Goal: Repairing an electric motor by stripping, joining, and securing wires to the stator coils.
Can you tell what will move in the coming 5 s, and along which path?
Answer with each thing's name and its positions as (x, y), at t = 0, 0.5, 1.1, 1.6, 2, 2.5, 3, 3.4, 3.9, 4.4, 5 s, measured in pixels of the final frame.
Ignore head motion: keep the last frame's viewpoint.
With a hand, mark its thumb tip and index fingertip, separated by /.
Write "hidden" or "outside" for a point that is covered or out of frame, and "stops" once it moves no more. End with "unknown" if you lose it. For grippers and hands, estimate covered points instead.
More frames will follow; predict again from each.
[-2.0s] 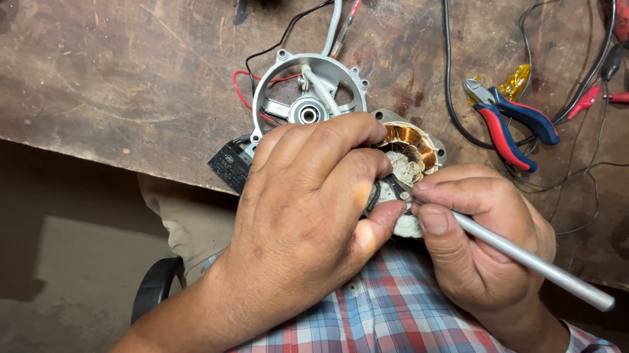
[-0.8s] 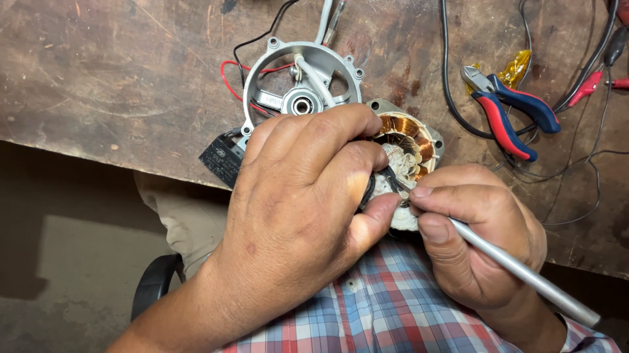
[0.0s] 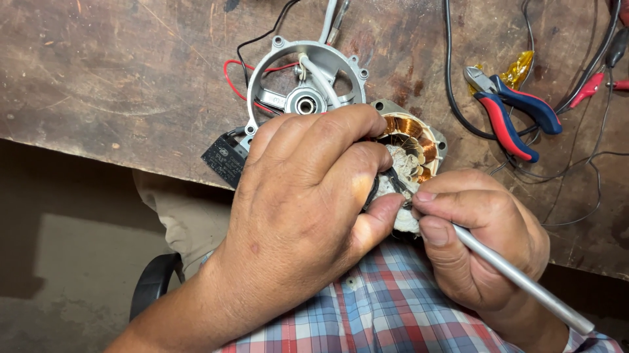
silver craft knife: (497, 262) (501, 262) (497, 266) (508, 269) (524, 259) (449, 227) (438, 234) (435, 231) (433, 233) (456, 224) (500, 256)
motor stator with copper coils: (394, 162) (399, 165) (402, 163) (408, 160) (408, 158) (410, 159) (403, 160) (402, 159) (402, 158) (408, 158) (404, 153)
black box capacitor: (226, 160) (227, 161) (229, 159) (234, 157) (235, 157) (237, 161) (232, 164) (233, 167) stops
bunch of black-sleeved lead wires: (393, 179) (394, 184) (395, 184) (402, 182) (405, 179) (398, 181) (390, 180) (385, 173) (384, 168) (392, 168) (390, 166)
left hand: (394, 195)/(378, 161) (398, 196)/(379, 167) (400, 194)/(379, 166) (402, 195)/(384, 165) (414, 192)/(387, 158) (408, 192)/(383, 161) (397, 186)/(379, 167) (392, 188)/(371, 188) (386, 183)/(372, 187) (392, 186)/(375, 183) (385, 180)/(371, 184)
right hand: (431, 222)/(428, 202) (438, 221)/(434, 207) (437, 226)/(431, 211) (448, 233)/(439, 217) (460, 220)/(439, 201) (406, 193)/(411, 172) (401, 178)/(401, 171) (395, 181)/(400, 169) (392, 177)/(397, 161) (413, 174)/(412, 152) (424, 216)/(435, 200)

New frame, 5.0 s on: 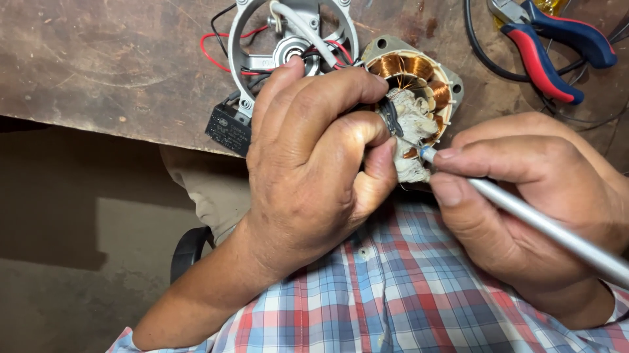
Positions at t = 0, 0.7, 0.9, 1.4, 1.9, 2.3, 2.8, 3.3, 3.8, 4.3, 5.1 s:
silver craft knife: (521, 211) (503, 221) (500, 215) (484, 217) (494, 207) (515, 176) (522, 138) (516, 143) (532, 172) (543, 179) (498, 193)
motor stator with copper coils: (406, 101) (391, 102) (387, 103) (384, 104) (382, 102) (379, 103) (385, 101) (390, 98) (397, 97) stops
round silver motor housing: (293, 45) (283, 47) (282, 49) (277, 51) (275, 48) (273, 49) (277, 46) (281, 46) (290, 43) stops
black box capacitor: (231, 131) (219, 132) (217, 132) (211, 133) (210, 132) (208, 133) (213, 132) (217, 131) (211, 122) stops
bunch of black-sleeved lead wires: (390, 117) (384, 117) (383, 118) (381, 124) (379, 120) (375, 119) (381, 119) (386, 119) (390, 113) (398, 119) (393, 122)
left hand: (386, 133)/(371, 139) (384, 136)/(368, 141) (381, 138)/(368, 142) (377, 135)/(369, 141) (372, 133)/(367, 137) (371, 134)/(365, 136) (376, 136)/(366, 141) (383, 134)/(372, 137) (395, 136)/(373, 90) (385, 123)/(382, 103) (383, 123)/(382, 108)
right hand: (434, 171)/(446, 154) (439, 186)/(444, 164) (438, 176)/(448, 161) (423, 177)/(439, 157) (428, 169)/(447, 151) (435, 148)/(447, 130) (469, 120)/(477, 105) (454, 136)/(476, 102) (484, 150)/(480, 133) (495, 159)/(472, 134) (435, 154)/(439, 134)

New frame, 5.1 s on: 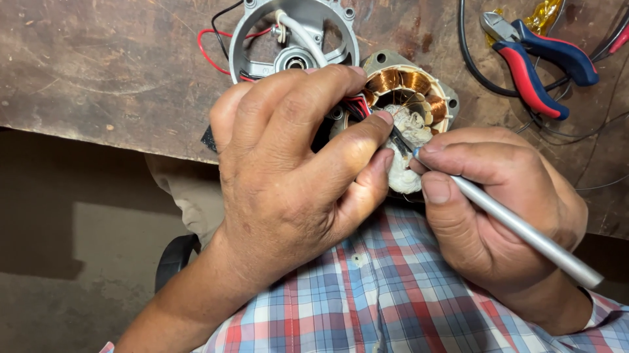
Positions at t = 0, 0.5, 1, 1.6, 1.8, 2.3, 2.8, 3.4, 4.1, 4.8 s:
silver craft knife: (494, 209) (498, 207) (494, 221) (495, 233) (496, 236) (504, 241) (530, 242) (491, 214) (486, 225) (487, 244)
motor stator with copper coils: (401, 115) (403, 114) (403, 113) (407, 115) (407, 117) (409, 117) (410, 117) (407, 119) (404, 120) (408, 125)
left hand: (386, 140)/(383, 124) (392, 143)/(380, 128) stops
right hand: (434, 169)/(437, 149) (440, 173)/(439, 152) (440, 185)/(445, 166) (441, 193)/(441, 174) (442, 198)/(441, 177) (445, 201)/(443, 182) (463, 209)/(452, 191) (436, 181)/(439, 158) (433, 189)/(437, 172) (438, 209)/(437, 188)

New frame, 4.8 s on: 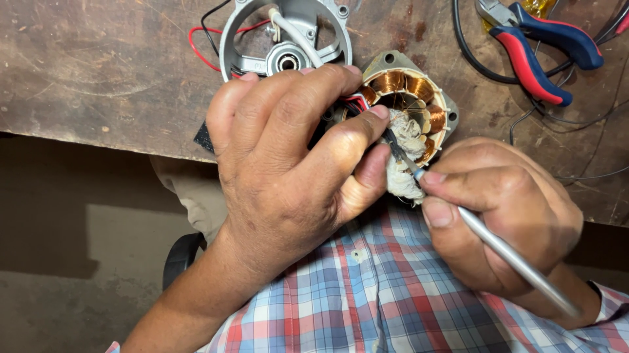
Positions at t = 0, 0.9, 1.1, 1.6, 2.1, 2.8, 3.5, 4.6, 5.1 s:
silver craft knife: (486, 235) (482, 186) (466, 173) (460, 172) (463, 169) (450, 165) (474, 150) (483, 147) (469, 147)
round silver motor housing: (287, 54) (291, 55) (291, 57) (292, 61) (294, 56) (290, 56) (298, 40) (298, 48) (295, 48)
black box capacitor: (203, 137) hidden hidden (213, 142) (217, 138) (219, 143) (212, 110) (202, 110) (196, 111)
bunch of black-sleeved lead wires: (391, 141) (404, 144) (397, 140) (399, 131) (395, 129) (389, 126) (386, 111) (380, 112) (377, 109)
left hand: (386, 137)/(376, 122) (398, 155)/(383, 139) (407, 155)/(386, 152) (395, 150)/(400, 148) (401, 153)/(391, 141) (382, 148)/(378, 143) (371, 151)/(371, 155) (362, 154)/(351, 154) (367, 140)/(351, 141)
right hand: (435, 201)/(435, 179) (431, 157)/(437, 137) (415, 148)/(424, 128) (412, 137)/(418, 126) (407, 139)/(418, 122) (413, 124)/(414, 120) (433, 123)/(434, 108) (438, 113)/(437, 100) (415, 133)/(432, 96)

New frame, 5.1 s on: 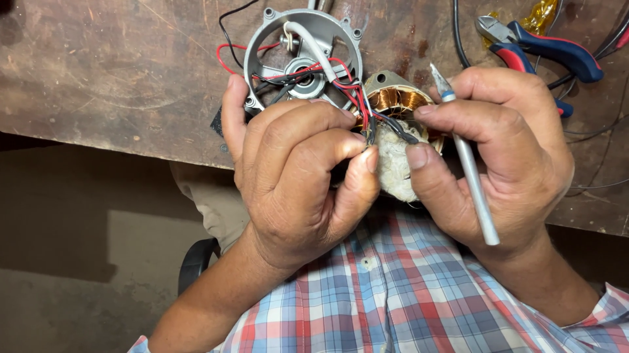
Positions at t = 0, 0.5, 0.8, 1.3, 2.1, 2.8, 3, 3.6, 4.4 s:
silver craft knife: (466, 156) (472, 157) (472, 152) (468, 157) (455, 163) (458, 164) (463, 162) (459, 164) (481, 157)
left hand: (369, 149)/(355, 149) (360, 145)/(350, 142) (360, 144)/(351, 141) (360, 148)/(351, 144) (376, 162)/(376, 157) (354, 161)/(361, 137) (351, 156)/(357, 139) (355, 158)/(361, 148) (372, 175)/(371, 162)
right hand: (415, 142)/(432, 109) (431, 134)/(433, 110) (430, 132)/(429, 110) (428, 139)/(425, 115) (400, 159)/(414, 122) (420, 144)/(421, 121) (428, 143)/(428, 120) (413, 161)/(424, 123) (439, 134)/(441, 112)

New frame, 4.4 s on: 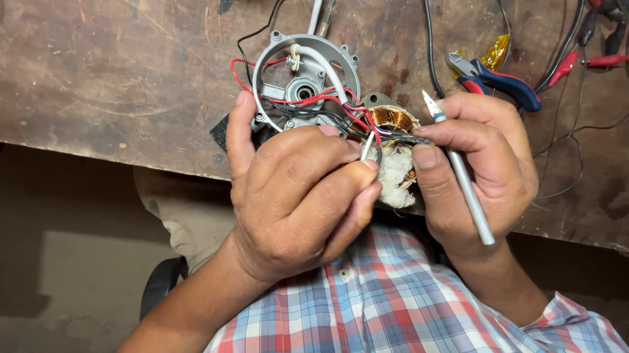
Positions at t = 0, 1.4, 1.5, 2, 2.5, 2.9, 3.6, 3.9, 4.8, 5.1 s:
silver craft knife: (459, 169) (443, 200) (441, 201) (443, 224) (492, 191) (472, 192) (441, 191) stops
motor stator with copper coils: (385, 143) (392, 144) (392, 143) (404, 142) (404, 143) (400, 144) (397, 143) (395, 141) (391, 142) (388, 143)
round silver motor housing: (306, 87) (309, 84) (310, 84) (324, 81) (327, 83) (323, 84) (319, 85) (317, 86) (313, 88) (310, 87)
black box capacitor: (221, 132) (221, 126) (224, 125) (242, 124) (245, 126) (244, 127) (231, 127) (222, 128) (230, 131) (221, 128)
bunch of black-sleeved lead wires: (381, 136) (392, 155) (390, 158) (394, 150) (399, 151) (392, 156) (372, 149) stops
left hand: (371, 183)/(368, 172) (380, 173)/(374, 145) (387, 179)/(378, 147) (404, 174)/(374, 173) (402, 166)/(387, 164) (381, 174)/(370, 174) (367, 187)/(362, 183) (349, 187)/(345, 182) (363, 210)/(368, 185) (352, 187)/(353, 170)
right hand: (425, 148)/(423, 130) (399, 184)/(411, 168) (396, 189)/(407, 173) (410, 219)/(404, 197) (450, 173)/(446, 153) (423, 165)/(428, 155) (390, 173)/(399, 157) (395, 165)/(402, 157) stops

